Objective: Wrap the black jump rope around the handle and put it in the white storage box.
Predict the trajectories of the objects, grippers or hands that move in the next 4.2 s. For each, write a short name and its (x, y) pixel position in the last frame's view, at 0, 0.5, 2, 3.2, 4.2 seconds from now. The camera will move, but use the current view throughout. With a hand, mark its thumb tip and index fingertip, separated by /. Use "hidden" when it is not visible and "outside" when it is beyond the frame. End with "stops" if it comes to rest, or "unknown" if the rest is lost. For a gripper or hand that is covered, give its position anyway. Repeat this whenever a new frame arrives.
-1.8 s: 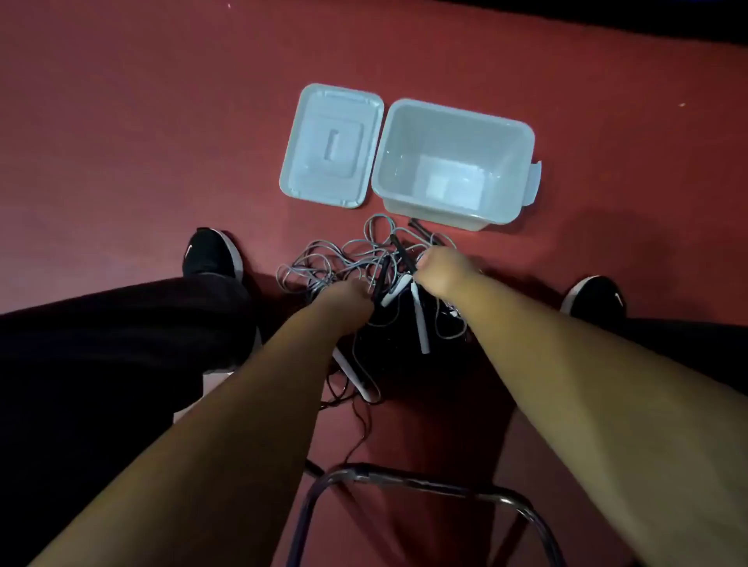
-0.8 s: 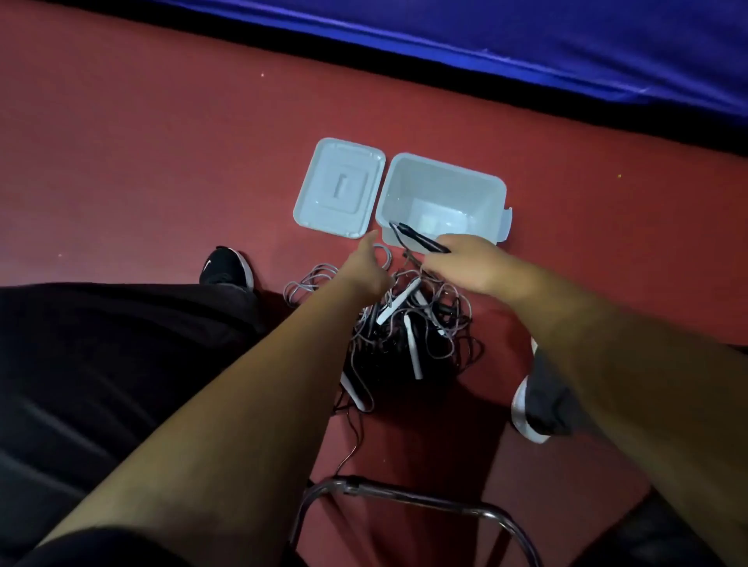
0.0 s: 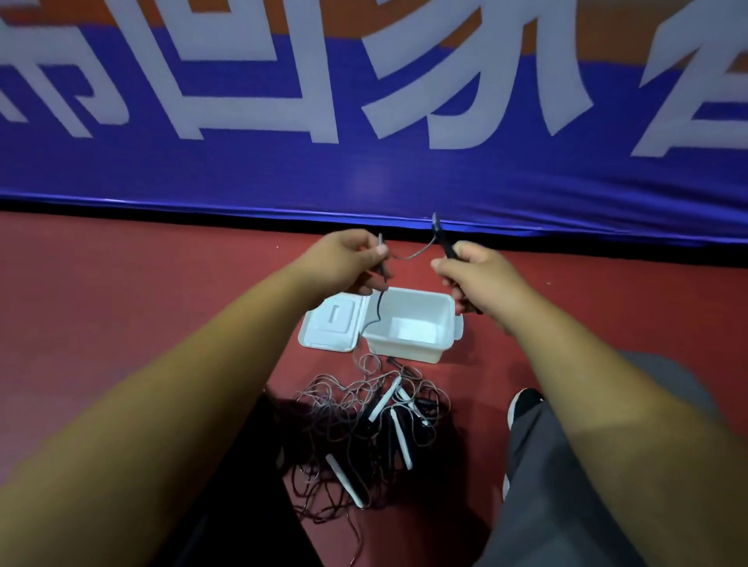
black-handled jump rope with gray cord: (449, 250) (412, 270) (448, 253) (439, 258) (418, 291)
left hand: (382, 251)/(381, 263) (366, 217)/(383, 231) (384, 291)/(405, 284) (373, 297)/(392, 292) (363, 225)/(380, 233)
right hand: (433, 265)/(445, 271) (385, 283)/(393, 282) (418, 249)/(412, 256) (409, 254)/(403, 258) (393, 303)/(382, 298)

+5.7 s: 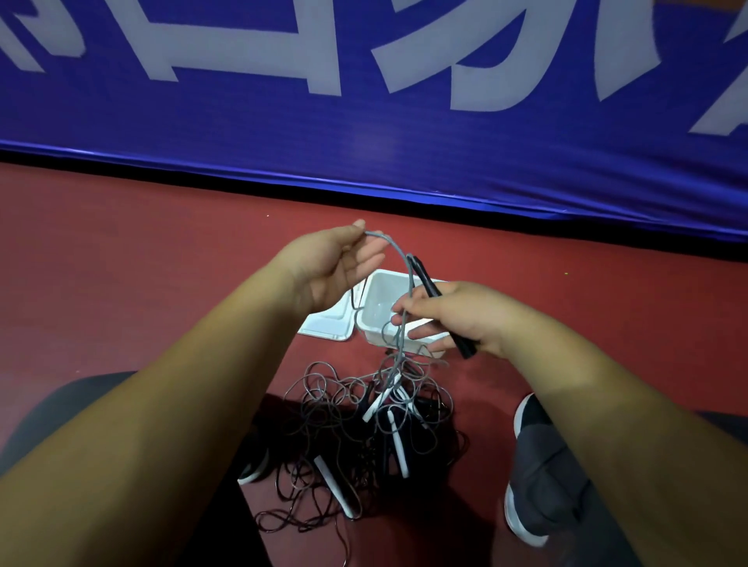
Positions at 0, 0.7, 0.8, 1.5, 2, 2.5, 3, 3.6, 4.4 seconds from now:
black-handled jump rope with gray cord: (438, 302) (496, 250) (500, 251) (514, 265) (504, 277) (430, 307) (491, 250) (460, 308) (433, 321)
left hand: (363, 227)/(370, 228) (426, 298)/(432, 294) (419, 282)/(430, 276) (405, 260)/(420, 300) (376, 254)/(379, 270) (363, 218)/(382, 232) (386, 343)/(408, 347) (394, 258)/(403, 257) (358, 280)/(374, 247)
right hand: (403, 305)/(398, 311) (456, 226)/(449, 234) (459, 227)/(451, 237) (487, 241)/(481, 242) (476, 259)/(469, 268) (391, 312)/(385, 313) (458, 231)/(450, 234) (438, 320)/(419, 312) (396, 330)/(407, 334)

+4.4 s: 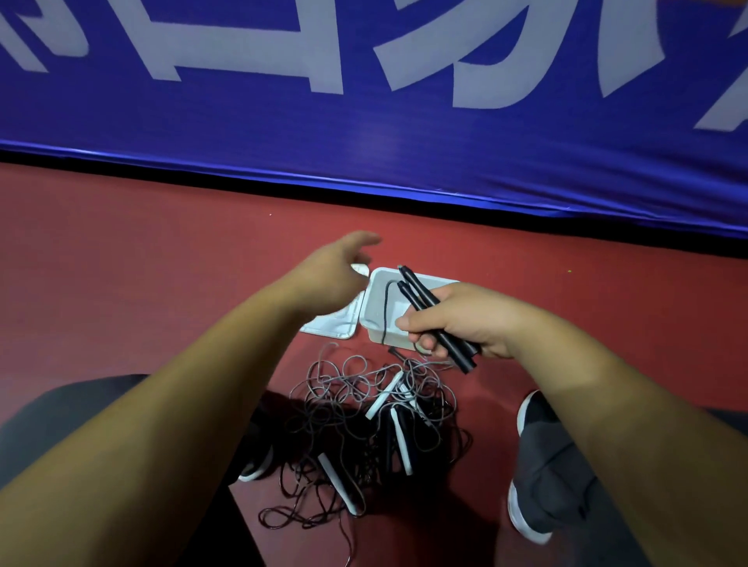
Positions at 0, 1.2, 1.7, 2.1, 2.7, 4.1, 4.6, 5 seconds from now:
black-handled jump rope with gray cord: (436, 318) (428, 269) (440, 252) (438, 251) (425, 250) (489, 200) (505, 200) (448, 247)
left hand: (361, 278)/(377, 245) (386, 240)/(393, 248) (396, 241)/(404, 232) (395, 233)/(399, 221) (395, 212)/(402, 222) (431, 314)/(450, 308) (397, 277)/(395, 280) (363, 235)/(368, 231)
right hand: (399, 327)/(410, 332) (427, 288)/(432, 292) (414, 267)/(447, 276) (407, 277)/(425, 274) (393, 280)/(402, 263) (453, 204)/(429, 203) (475, 198)/(458, 204) (422, 273)/(407, 283)

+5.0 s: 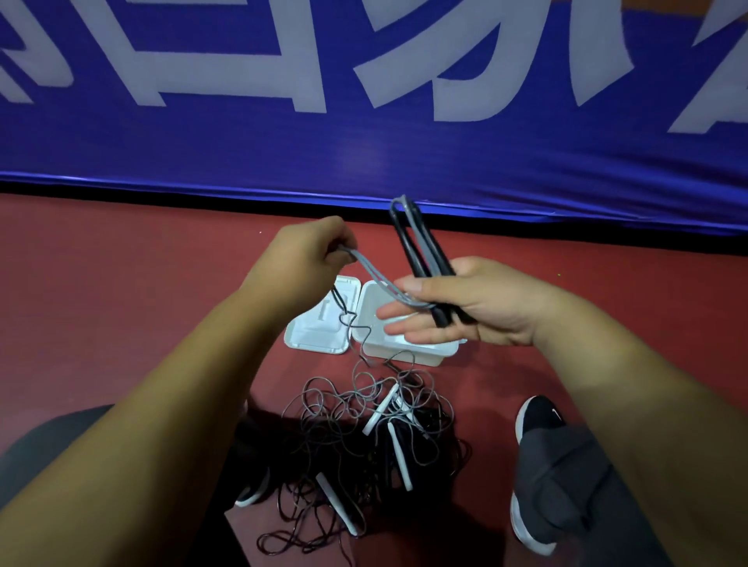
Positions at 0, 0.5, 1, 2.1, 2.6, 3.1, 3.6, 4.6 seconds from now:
black-handled jump rope with gray cord: (430, 262) (387, 352) (414, 320) (412, 284) (407, 282) (425, 270) (439, 258) (406, 284)
left hand: (346, 253)/(352, 249) (370, 279)/(383, 268) (381, 306)/(381, 312) (401, 240)/(407, 285) (393, 253)/(387, 265) (407, 246)/(401, 294) (409, 281)/(399, 316) (372, 291)/(375, 299)
right hand: (404, 290)/(392, 299) (390, 395)/(384, 387) (409, 357)/(414, 344) (409, 309)/(417, 299) (393, 317)/(402, 290) (431, 293)/(433, 282) (434, 292)/(428, 275) (425, 315)/(435, 316)

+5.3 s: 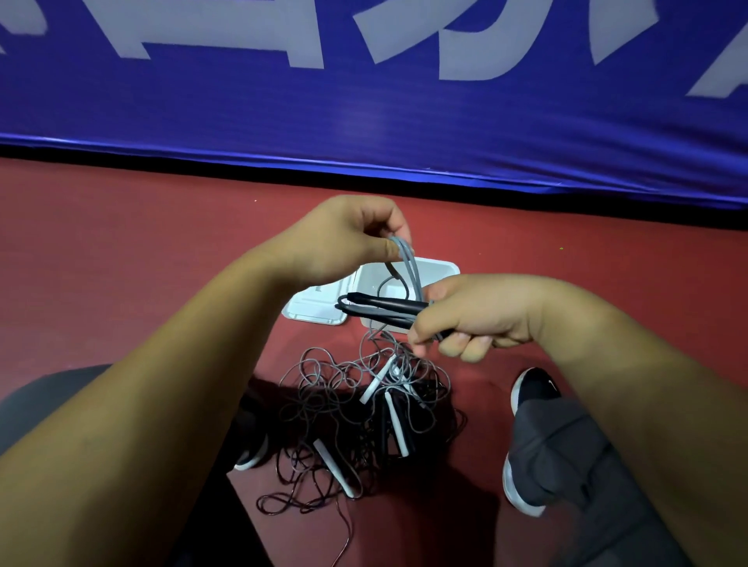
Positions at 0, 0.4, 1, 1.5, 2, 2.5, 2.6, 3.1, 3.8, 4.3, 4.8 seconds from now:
black-handled jump rope with gray cord: (403, 312) (417, 280) (425, 243) (442, 221) (436, 223) (424, 237) (428, 232) (440, 221) (458, 204) (410, 304) (414, 326)
left hand: (396, 253)/(399, 250) (384, 276)/(410, 271) (395, 281)/(382, 285) (394, 232)/(402, 247) (399, 294)/(411, 284) (373, 293)/(383, 288) (373, 284)/(374, 286) (381, 298)/(378, 299) (379, 286)/(376, 282) (388, 271)/(378, 265) (399, 282)/(401, 268)
right hand: (417, 343)/(414, 338) (423, 310)/(426, 308) (427, 272)/(418, 260) (434, 249)/(429, 245) (416, 240)/(428, 244) (424, 237)/(430, 244) (428, 234)/(429, 243) (430, 230)/(425, 236) (448, 210)/(438, 221) (424, 327)/(442, 348) (420, 345)/(419, 342)

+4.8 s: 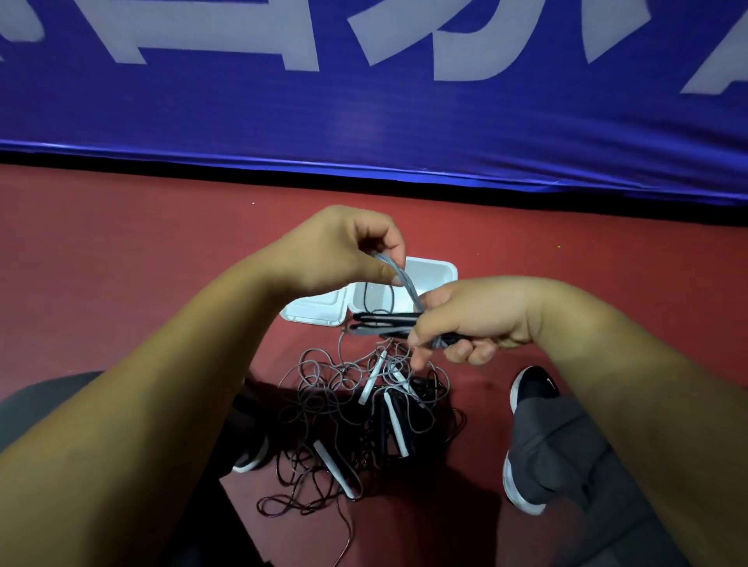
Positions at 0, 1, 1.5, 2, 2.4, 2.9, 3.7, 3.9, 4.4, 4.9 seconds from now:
black-handled jump rope with gray cord: (409, 326) (447, 214) (443, 220) (456, 218) (455, 212) (428, 226) (398, 320) (394, 336) (420, 271) (419, 237)
left hand: (393, 282)/(395, 268) (392, 226)/(406, 235) (369, 244)/(367, 250) (396, 250)/(384, 244) (379, 264)/(395, 271) (368, 284)/(355, 298) (377, 266)/(380, 267) (390, 265)/(396, 262) (381, 279)/(404, 273) (382, 262)/(378, 281)
right hand: (416, 344)/(415, 342) (429, 221)/(419, 224) (443, 194)/(413, 227) (450, 205)/(451, 224) (454, 204)/(447, 214) (426, 216)/(425, 234) (407, 341)/(420, 352) (405, 355)/(411, 352) (427, 289)/(428, 285) (410, 237)/(412, 252)

